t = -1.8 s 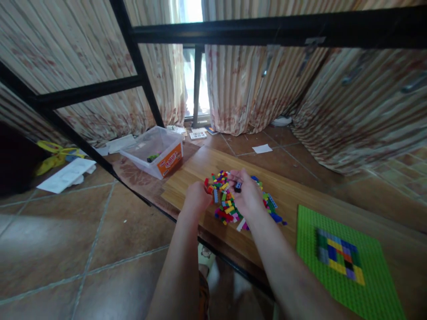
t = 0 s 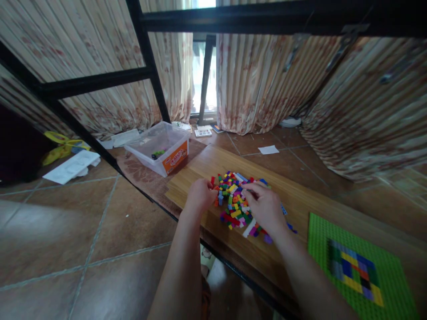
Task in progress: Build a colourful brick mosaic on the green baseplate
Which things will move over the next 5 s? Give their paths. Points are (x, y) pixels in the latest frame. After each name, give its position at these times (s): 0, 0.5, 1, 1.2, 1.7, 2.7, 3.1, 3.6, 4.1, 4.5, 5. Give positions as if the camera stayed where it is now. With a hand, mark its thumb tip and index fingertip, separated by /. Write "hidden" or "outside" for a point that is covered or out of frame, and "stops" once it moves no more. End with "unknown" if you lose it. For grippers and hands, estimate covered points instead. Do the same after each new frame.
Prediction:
small light blue brick: hidden hidden hidden hidden hidden (243, 198) (260, 201) (279, 204) stops
small orange brick: hidden hidden hidden hidden hidden hidden (263, 203) (283, 207) (284, 208) stops
small yellow brick: hidden hidden hidden hidden hidden hidden (267, 205) (286, 210) (286, 209) (286, 207) (291, 212)
left hand: (214, 192)/(214, 193) (218, 187)/(219, 192) (224, 188)/(224, 192) (224, 187)/(224, 192) (222, 184)/(221, 191) (245, 191)/(241, 199) (265, 208)/(265, 205) (292, 215)/(286, 206) (291, 214)/(286, 209) (295, 209)/(286, 203) (292, 211)/(287, 208)
right hand: (245, 191)/(239, 190) (264, 205)/(259, 202) (251, 204)/(248, 203) (241, 199)/(238, 198) (246, 225)/(241, 223) (248, 202)/(244, 199) (263, 209)/(266, 200) (280, 215)/(285, 206) (288, 213)/(285, 209) (293, 209)/(290, 206) (291, 208)/(283, 210)

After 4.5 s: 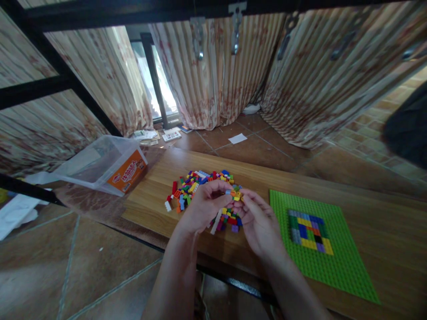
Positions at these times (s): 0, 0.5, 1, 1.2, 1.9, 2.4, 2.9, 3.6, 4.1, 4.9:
small light blue brick: (228, 192) (231, 195) (233, 191) (236, 196) hidden hidden hidden hidden hidden hidden
small orange brick: (233, 194) (236, 195) (238, 194) (241, 198) hidden hidden hidden hidden hidden hidden
small yellow brick: (238, 196) (242, 200) (247, 204) (247, 203) hidden hidden hidden hidden (257, 195) (230, 195)
left hand: (239, 198)/(235, 193) (241, 199)/(239, 196) (243, 200)/(239, 192) (245, 202)/(242, 194) (251, 199)/(246, 197) (249, 196)/(248, 194) (252, 196)/(253, 199) (249, 195)/(254, 197) (250, 192)/(256, 194) (197, 187)/(199, 194)
right hand: (243, 196)/(241, 193) (238, 197)/(237, 199) (250, 196)/(243, 196) (250, 195)/(245, 199) (247, 193)/(241, 198) (251, 192)/(247, 191) (255, 194)/(248, 195) (257, 193)/(247, 196) (264, 188)/(255, 192) (231, 194)/(233, 190)

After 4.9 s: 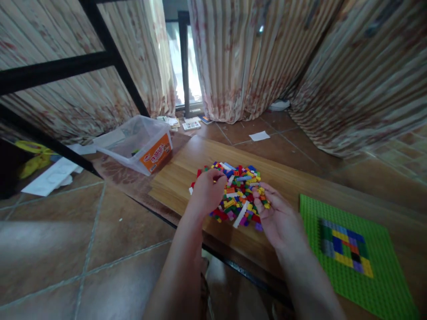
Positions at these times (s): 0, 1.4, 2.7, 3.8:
left hand: (226, 177)/(228, 185) (215, 200)/(217, 196) (231, 184)/(228, 188) (288, 191)/(283, 196)
right hand: (264, 190)/(265, 186) (246, 187)/(238, 186) (275, 219)/(270, 203) (300, 259)/(287, 261)

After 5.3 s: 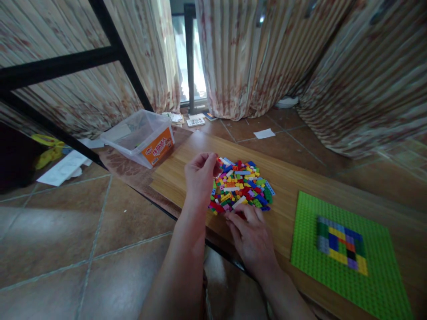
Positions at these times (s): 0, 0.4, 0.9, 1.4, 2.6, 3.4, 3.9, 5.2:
long white brick: (240, 203) (240, 201) (266, 199) (272, 206) (257, 205) (269, 205) (270, 213) hidden
left hand: (219, 154)/(220, 161) (219, 154)/(220, 162) (250, 176)/(248, 182) (282, 201)/(278, 209) (232, 195)/(233, 198) (221, 204)/(227, 206) (226, 206)/(227, 205) (212, 197)/(207, 205)
right hand: (231, 220)/(225, 216) (231, 220)/(223, 217) (277, 196)/(277, 190) (283, 200)/(278, 197) (265, 205)/(263, 202) (277, 208)/(275, 206) (275, 220)/(273, 224) (260, 220)/(263, 216)

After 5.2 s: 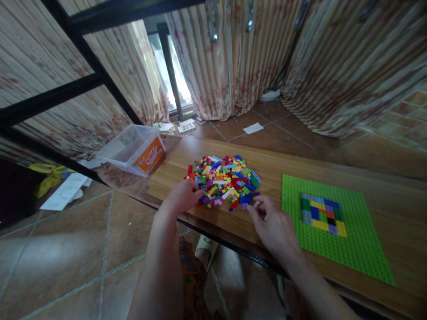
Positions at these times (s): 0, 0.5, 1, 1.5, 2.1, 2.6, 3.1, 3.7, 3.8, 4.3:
left hand: (205, 193)/(201, 201) (220, 200)/(216, 200) (258, 198)/(260, 191) (267, 197)/(263, 206) (220, 182)/(218, 187) (210, 189)/(214, 192) (209, 189)/(215, 191) (227, 186)/(225, 192) (226, 183)/(224, 190) (235, 183)/(232, 188)
right hand: (249, 206)/(252, 203) (251, 204)/(249, 202) (261, 193)/(258, 197) (266, 203)/(262, 210) (252, 195)/(249, 198) (234, 199)/(227, 195) (223, 203)/(219, 197) (224, 193)/(226, 182) (229, 189)/(234, 177) (237, 182)/(235, 186)

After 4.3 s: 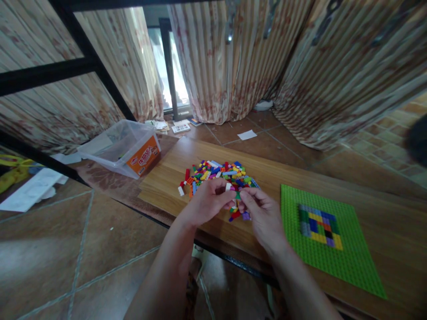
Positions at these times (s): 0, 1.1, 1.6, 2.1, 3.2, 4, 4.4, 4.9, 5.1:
small pink brick: (233, 189) (240, 192) (244, 191) (242, 196) hidden hidden hidden hidden hidden
small green brick: (238, 195) (244, 194) (249, 195) hidden (252, 194) hidden hidden hidden hidden
small white brick: (228, 187) (236, 184) (240, 184) (243, 188) hidden hidden hidden hidden hidden
left hand: (240, 193)/(236, 198) (245, 187)/(241, 198) (250, 187)/(247, 195) (246, 190)/(246, 197) (221, 197)/(222, 203) (225, 214)/(230, 213) (223, 215)/(230, 215) (237, 200)/(238, 198) (243, 199)/(247, 197)
right hand: (241, 192)/(238, 195) (250, 188)/(245, 198) (252, 190)/(251, 197) (248, 190)/(247, 200) (238, 190)/(237, 191) (245, 194)/(237, 183) (257, 193)/(251, 189) (242, 198)/(240, 194) (248, 194)/(245, 190)

